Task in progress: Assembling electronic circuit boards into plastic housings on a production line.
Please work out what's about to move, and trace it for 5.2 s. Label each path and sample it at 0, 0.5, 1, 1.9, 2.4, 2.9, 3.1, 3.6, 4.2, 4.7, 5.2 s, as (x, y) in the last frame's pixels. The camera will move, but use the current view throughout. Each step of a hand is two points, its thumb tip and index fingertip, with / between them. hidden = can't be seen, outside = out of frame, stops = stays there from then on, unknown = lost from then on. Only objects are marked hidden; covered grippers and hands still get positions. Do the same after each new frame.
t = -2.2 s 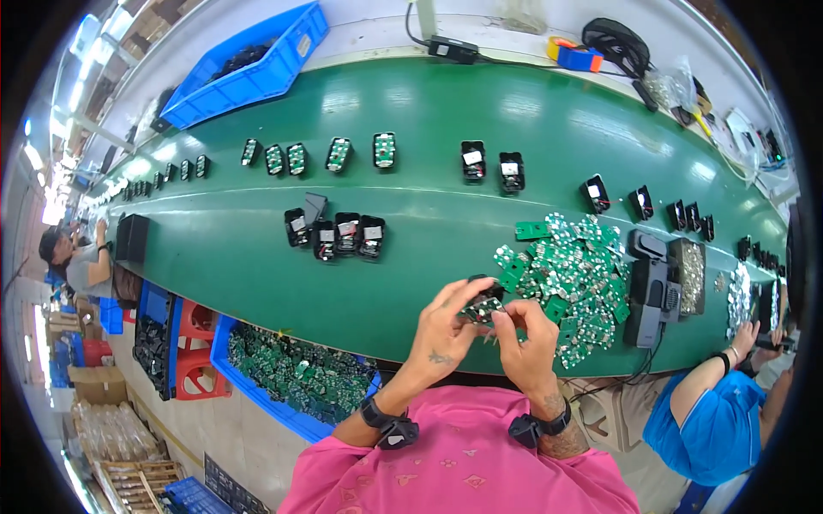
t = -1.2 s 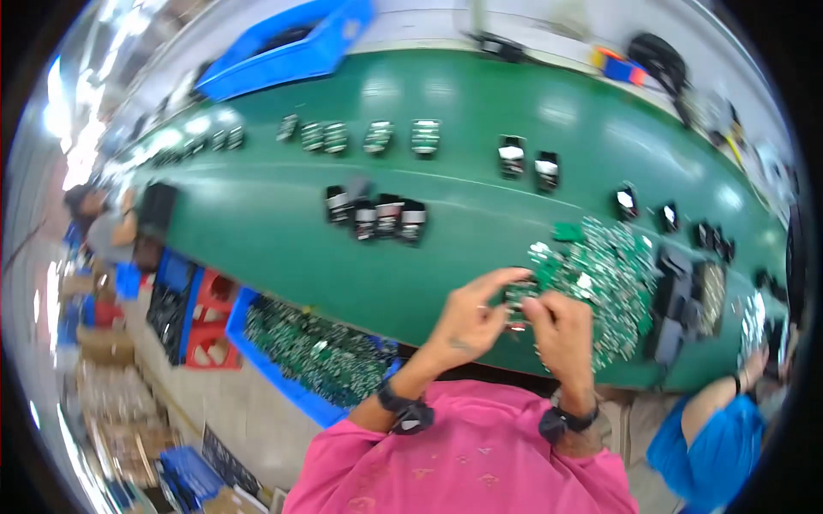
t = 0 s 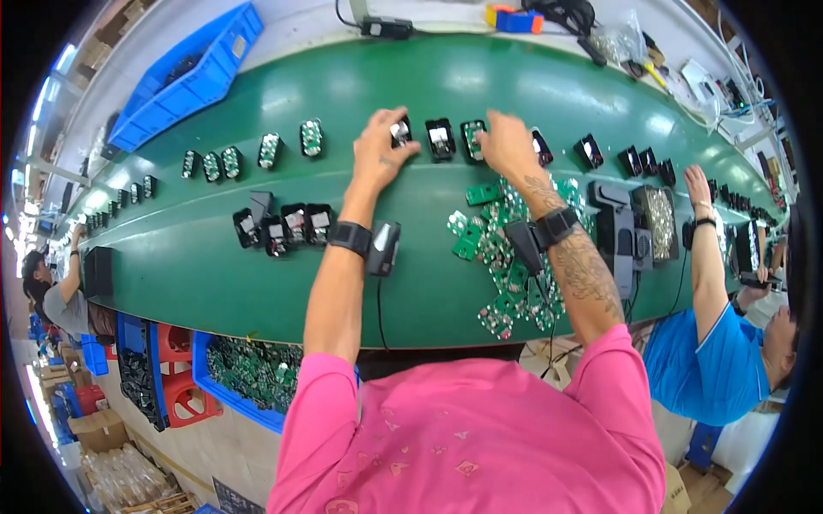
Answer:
black plastic housing: (400, 131) (403, 245) (400, 288) (453, 307) (450, 304) (461, 305) (460, 302) (453, 299) (466, 297) (466, 303) (453, 291)
green circuit board: hidden (491, 320) (487, 302) (503, 326) (460, 321) (462, 317) (461, 309) (456, 302) (475, 310) (468, 319) (462, 301)
left hand: (413, 146)/(396, 106) (364, 238)/(394, 220) (401, 286)/(416, 269) (450, 310)/(467, 297) (450, 319)/(472, 290) (458, 324)/(456, 270) (452, 320)/(451, 272) (448, 311)/(446, 269) (450, 321)/(471, 282) (448, 328)/(470, 289) (443, 314)/(458, 278)
right hand: (483, 132)/(491, 123) (496, 339)/(504, 324) (490, 317)/(489, 296) (511, 321)/(520, 309) (477, 309)/(478, 316) (475, 308)/(478, 315) (473, 309)/(480, 302) (474, 312)/(474, 308) (470, 326)/(474, 325) (470, 332)/(474, 331) (458, 317)/(464, 318)

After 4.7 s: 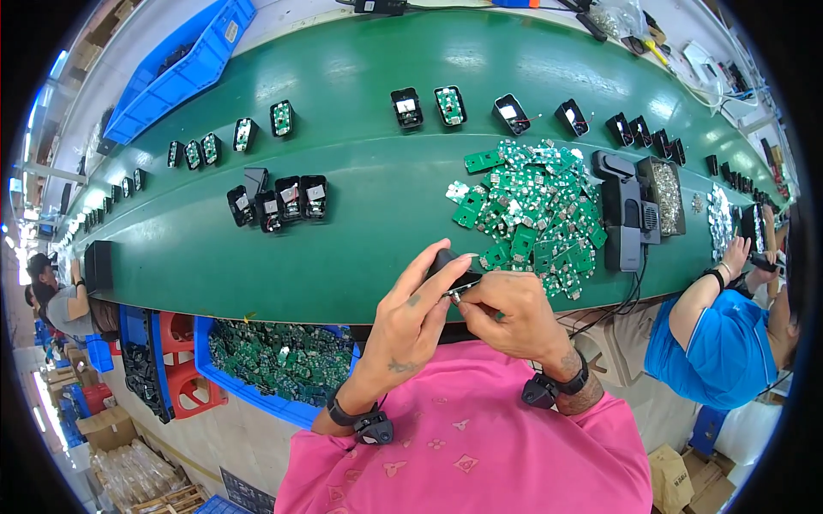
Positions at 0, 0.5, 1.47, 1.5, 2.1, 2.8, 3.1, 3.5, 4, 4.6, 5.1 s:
black plastic housing: (454, 270) (443, 258) (450, 260) (451, 258) (447, 256) (435, 243) (366, 126) (313, 112) stops
green circuit board: (460, 289) (455, 270) (455, 284) (453, 284) (452, 260) (435, 243) (366, 125) (313, 111) stops
black plastic housing: (406, 108) (406, 108) (406, 108) (406, 108) (406, 108) (406, 108) (406, 108) (406, 108) (436, 106) (501, 257) (469, 242)
green circuit board: hidden hidden hidden hidden hidden hidden hidden hidden (575, 290) (511, 300) (460, 272)
left hand: (441, 301)/(464, 258) (438, 287)/(452, 248) (447, 283)/(444, 240) (445, 280)/(445, 239) (439, 268)/(437, 227) (421, 235)/(418, 217) (360, 123)/(353, 112) (349, 105)/(323, 81) (416, 134)/(391, 105) (469, 273)/(483, 259) (457, 281)/(466, 242)
right hand: (466, 306)/(470, 305) (454, 290)/(460, 291) (461, 276)/(474, 297) (459, 277)/(472, 297) (460, 263)/(472, 280) (439, 240)/(432, 210) (500, 223)/(502, 198) (583, 293)/(592, 285) (578, 302)/(586, 285) (522, 293)/(526, 279) (477, 266)/(484, 267)

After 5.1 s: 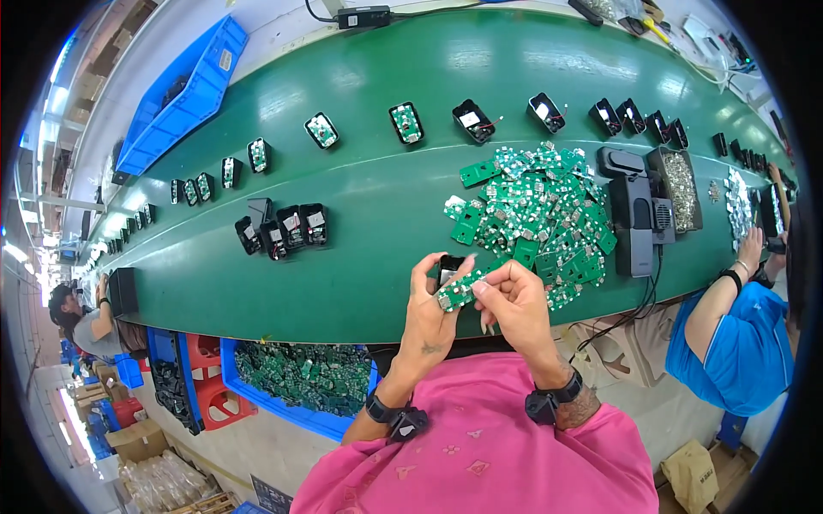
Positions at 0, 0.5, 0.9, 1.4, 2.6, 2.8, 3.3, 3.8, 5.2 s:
black plastic housing: (450, 271) (463, 270) (449, 263) (450, 267) (443, 254) (440, 259) (434, 266) (423, 250) (424, 270)
green circuit board: (460, 290) (465, 283) (446, 273) (446, 282) (437, 267) (432, 274) (447, 278) (414, 273) (412, 276)
left hand: (459, 298)/(465, 259) (461, 292)/(456, 250) (455, 286)/(442, 242) (442, 294)/(442, 244) (457, 287)/(440, 239) (456, 294)/(435, 240) (459, 275)/(446, 225) (423, 277)/(415, 233) (425, 272)/(423, 248)
right hand: (477, 284)/(485, 284) (475, 285)/(480, 266) (464, 287)/(467, 279) (463, 297)/(469, 294) (473, 262)/(481, 260) (457, 273)/(468, 273) (484, 246)/(492, 267) (448, 267)/(464, 282) (445, 272)/(435, 242)

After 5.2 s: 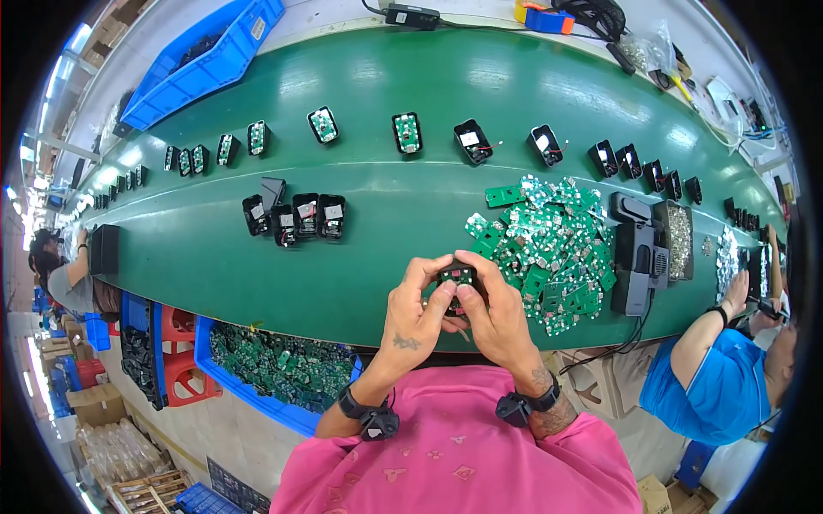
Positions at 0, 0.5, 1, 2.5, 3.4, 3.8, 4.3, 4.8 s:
black plastic housing: (457, 283) (387, 164) (335, 128) stops
green circuit board: (457, 288) (385, 164) hidden (331, 129) stops
black plastic housing: (472, 141) (472, 141) (472, 141) (441, 267) (468, 286) (455, 282) (464, 297) (464, 301)
green circuit board: hidden hidden hidden (457, 293) (465, 292) (464, 295) (467, 313) (467, 314)
left hand: (450, 284)/(448, 259) (375, 157)/(377, 143) (415, 122)/(395, 85) (455, 292)/(464, 268) (469, 302)/(466, 261) (456, 306)/(453, 260) (453, 320)/(465, 268) (458, 324)/(467, 274)
right hand: (468, 287)/(463, 256) (447, 233)/(450, 198) (535, 215)/(536, 194) (465, 301)/(468, 269) (473, 291)/(470, 275) (484, 304)/(488, 299) (484, 322)/(488, 318) (480, 320)/(485, 318)

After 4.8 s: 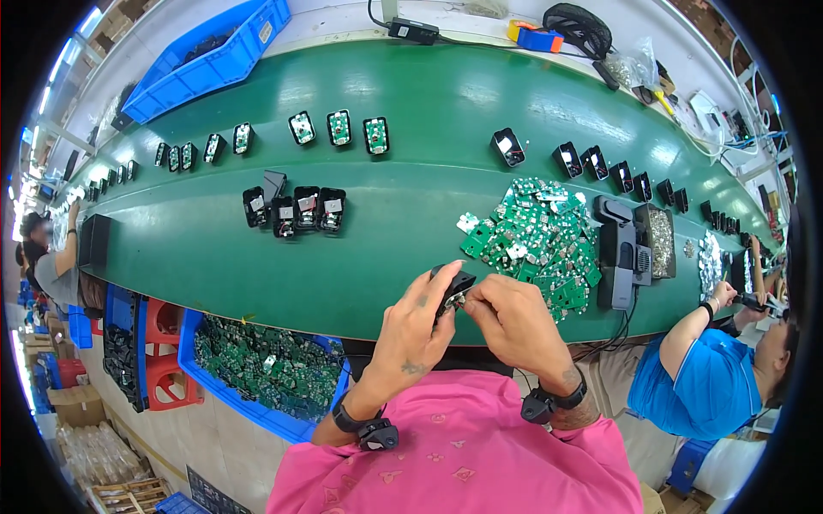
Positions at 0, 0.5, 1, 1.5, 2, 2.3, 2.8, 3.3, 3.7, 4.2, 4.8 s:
black plastic housing: (453, 288) (442, 278) (444, 272) (457, 264) (442, 280) (447, 283) (433, 242) (394, 123) stops
green circuit board: (457, 299) (451, 283) (465, 285) (476, 272) (443, 286) (448, 287) (433, 248) (394, 121) stops
black plastic housing: (508, 148) (508, 148) (508, 148) (508, 148) (508, 148) (508, 148) (508, 148) (508, 148) (487, 142) (464, 221) (494, 316)
green circuit board: hidden hidden hidden hidden hidden hidden hidden hidden (551, 328) (554, 296) (549, 304)
left hand: (448, 311)/(455, 261) (445, 305)/(445, 258) (449, 287)/(449, 247) (450, 291)/(457, 243) (429, 285)/(431, 260) (437, 287)/(438, 260) (420, 231)/(425, 219) (407, 113)/(393, 91) (494, 168)/(465, 115) (447, 223)/(455, 201) (503, 327)/(510, 334)
right hand: (468, 306)/(473, 305) (469, 274)/(472, 274) (472, 277)/(487, 298) (480, 266)/(494, 289) (451, 282)/(444, 249) (457, 282)/(448, 251) (438, 239)/(436, 214) (553, 292)/(557, 283) (535, 333)/(566, 314) (549, 302)/(569, 292) (571, 308)/(572, 311)

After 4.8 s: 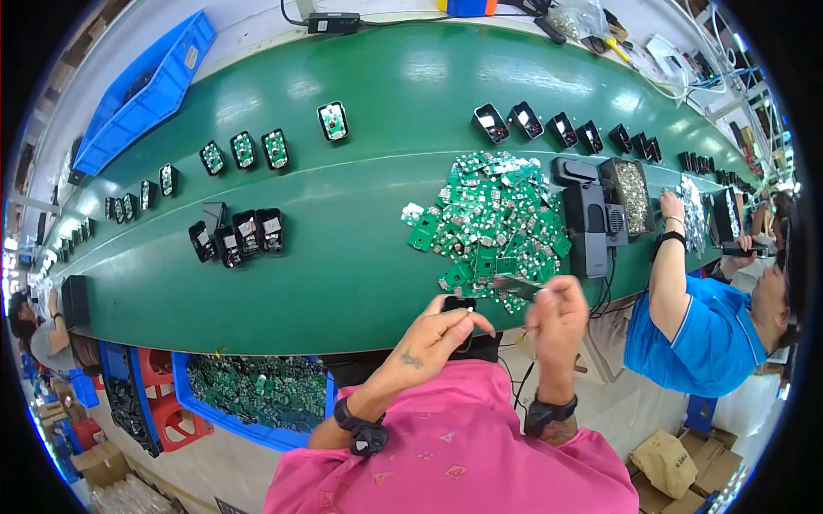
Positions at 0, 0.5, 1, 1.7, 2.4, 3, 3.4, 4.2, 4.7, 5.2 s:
black plastic housing: (458, 310) (413, 303) (408, 305) (391, 303) (388, 297) (396, 308) (398, 305) (397, 291) (401, 291) (392, 290)
green circuit board: (518, 287) (432, 301) (441, 287) (395, 314) (404, 310) (406, 324) (405, 322) (395, 308) (402, 303) (397, 294)
left hand: (469, 320)/(481, 324) (433, 312)/(439, 319) (420, 297)/(420, 254) (405, 320)/(391, 276) (404, 320)/(388, 277) (403, 331)/(407, 290) (403, 330)/(407, 288) (411, 316)/(402, 272) (390, 302)/(392, 262) (388, 292)/(387, 265)
right hand: (543, 288)/(546, 290) (458, 319)/(466, 314) (456, 301)/(454, 292) (415, 313)/(408, 298) (418, 323)/(422, 320) (426, 336)/(430, 334) (421, 333)/(425, 330) (407, 315)/(408, 313) (408, 305)/(417, 314) (408, 292)/(422, 291)

